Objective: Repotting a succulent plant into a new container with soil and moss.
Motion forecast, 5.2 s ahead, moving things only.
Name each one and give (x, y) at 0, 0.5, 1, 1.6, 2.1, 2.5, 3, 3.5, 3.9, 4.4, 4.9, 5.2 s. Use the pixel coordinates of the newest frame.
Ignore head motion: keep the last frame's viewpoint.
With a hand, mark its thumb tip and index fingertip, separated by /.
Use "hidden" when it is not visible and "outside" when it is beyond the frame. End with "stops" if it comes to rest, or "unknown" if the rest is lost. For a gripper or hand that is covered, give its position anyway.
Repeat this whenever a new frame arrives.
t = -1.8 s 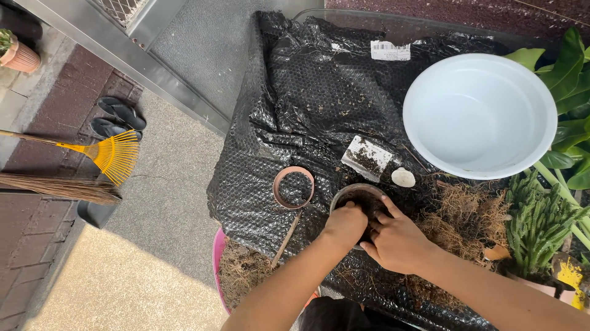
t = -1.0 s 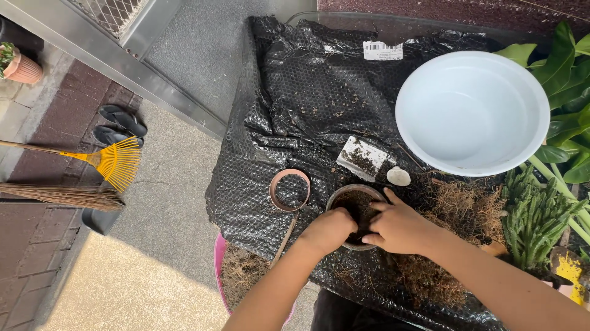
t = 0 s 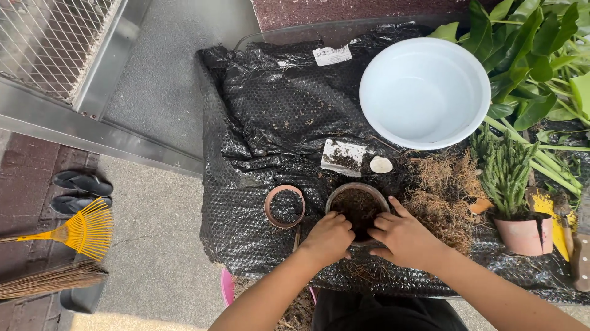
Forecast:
green spiky succulent plant: (505, 175) (505, 175) (505, 175) (505, 175) (513, 173) (515, 174) (560, 145) outside (565, 141) (584, 159) (560, 166) (539, 163)
cracked pink plastic pot: (525, 234) (525, 234) (525, 234) (518, 239) (515, 226) (513, 232) (530, 219) (523, 215) (510, 214) (511, 222) (494, 222) (504, 224)
left hand: (350, 261)/(346, 243) (345, 208)/(340, 190) (372, 207)/(377, 177) (502, 247)/(473, 225) (549, 240)/(480, 217) (542, 242)/(479, 218) (546, 234)/(493, 195) (531, 225)/(476, 188) (525, 223)/(465, 189) (535, 227)/(487, 194) (538, 229)/(483, 193) (530, 231)/(468, 195)
right hand: (372, 257)/(372, 240) (356, 220)/(350, 184) (396, 230)/(378, 190) (539, 231)/(542, 216) (517, 209)/(507, 206) (512, 221)/(506, 208) (536, 223)/(526, 189) (539, 215)/(530, 194) (535, 208)/(528, 194) (529, 214)/(520, 200) (521, 221)/(528, 206) (534, 223)/(534, 208)

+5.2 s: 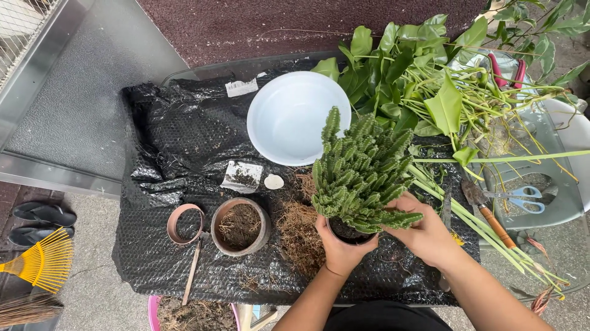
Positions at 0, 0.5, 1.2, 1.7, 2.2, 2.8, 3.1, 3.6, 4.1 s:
green spiky succulent plant: (361, 177) (393, 160) (412, 168) (419, 174) (417, 186) (432, 189) (438, 181) (448, 176) (439, 166)
cracked pink plastic pot: (351, 230) (351, 215) (354, 213) (365, 212) (366, 212) (344, 218) (347, 227) (392, 239) (366, 247)
left hand: (379, 235)/(330, 205) (368, 225)/(329, 200) (365, 225)/(339, 201) (363, 237)/(347, 196) (365, 238)/(344, 197) (344, 244)/(326, 203) (348, 249)/(328, 214) (391, 260)/(375, 213) (381, 266)/(356, 220)
right hand: (382, 228)/(382, 214) (355, 219)/(364, 186) (355, 204)/(364, 187) (386, 198)/(380, 192) (387, 194)/(379, 195) (404, 194)/(398, 191) (416, 188)/(408, 186) (427, 185)/(414, 180) (416, 182)/(400, 178)

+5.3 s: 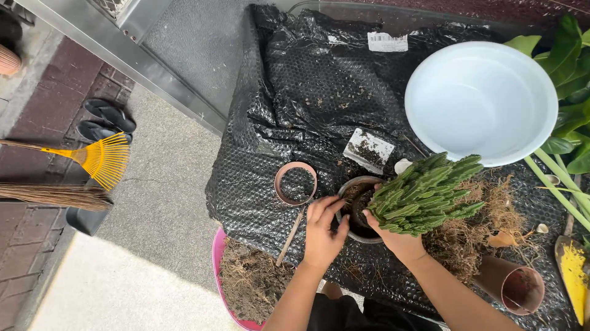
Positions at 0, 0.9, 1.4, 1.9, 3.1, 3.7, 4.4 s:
green spiky succulent plant: (419, 195) (404, 185) (396, 176) (394, 183) (442, 149) (466, 137) (467, 138)
left hand: (345, 218)/(342, 202) (366, 234)/(355, 187) (358, 230)/(352, 187) (360, 230)/(353, 192) (378, 219)/(366, 174) (369, 247)/(362, 218) (361, 228)/(369, 209)
right hand: (373, 215)/(377, 190) (368, 216)/(375, 187) (377, 225)/(377, 192) (377, 228)/(374, 198) (386, 197)/(391, 174) (397, 185)/(403, 162) (397, 187)/(401, 164)

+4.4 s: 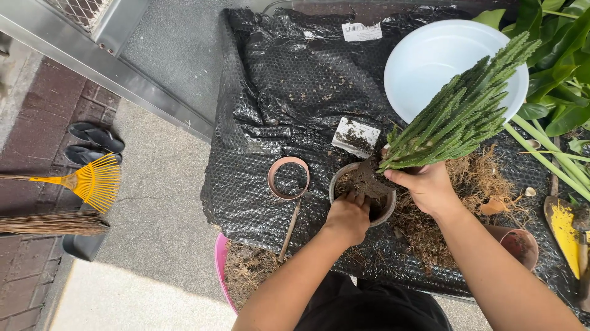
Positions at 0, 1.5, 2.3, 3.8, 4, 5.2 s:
green spiky succulent plant: (450, 118) (445, 121) (389, 150) (392, 178) (393, 188) (375, 156)
left hand: (358, 219)/(364, 199) (366, 245)/(350, 210) (351, 217)/(349, 171) (354, 220)/(346, 174) (352, 220)/(346, 174) (352, 215)/(341, 179)
right hand: (388, 173)/(390, 150) (385, 175)/(390, 155) (359, 199)/(358, 188) (378, 201)/(372, 192) (381, 207)/(375, 195) (364, 206)/(363, 176)

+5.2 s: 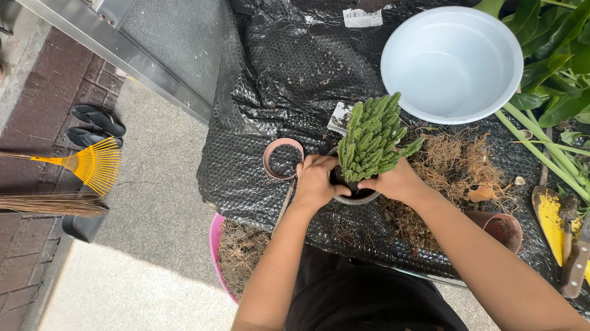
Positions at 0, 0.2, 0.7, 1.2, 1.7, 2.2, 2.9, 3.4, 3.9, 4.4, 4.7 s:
left hand: (347, 197)/(338, 162) (355, 197)/(341, 162) (351, 198)/(339, 169) (351, 199)/(339, 168) (346, 199)/(342, 167) (347, 202)/(342, 165) (332, 177)/(335, 173) stops
right hand: (359, 189)/(359, 160) (364, 187)/(359, 158) (361, 188)/(360, 163) (362, 192)/(368, 169) (359, 192)/(368, 162) (361, 194)/(366, 168) (356, 188)/(363, 177) (350, 196)/(356, 184) (352, 197)/(359, 192) (357, 199)/(359, 189) (378, 174)/(392, 161)

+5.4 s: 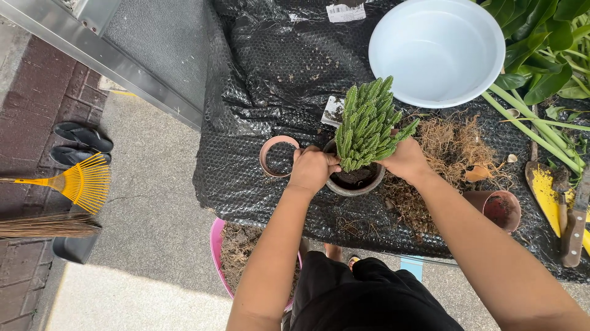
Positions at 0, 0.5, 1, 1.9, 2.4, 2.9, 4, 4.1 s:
green spiky succulent plant: (367, 128) (369, 127) (370, 123) (373, 119) (397, 105) (397, 105) hidden hidden
left hand: (338, 169)/(339, 161) (339, 169)/(340, 163) (339, 171)/(339, 163) (346, 174)/(339, 156) (346, 172)/(347, 147) (282, 196)/(277, 176) (259, 271)/(232, 259) (258, 266)/(234, 258)
right hand: (371, 156)/(382, 136) (362, 179)/(376, 150) (362, 179)/(380, 163) (375, 174)/(379, 160) (337, 248)/(330, 241) (314, 255)/(309, 243) (259, 259)/(258, 239) (258, 258)/(256, 240)

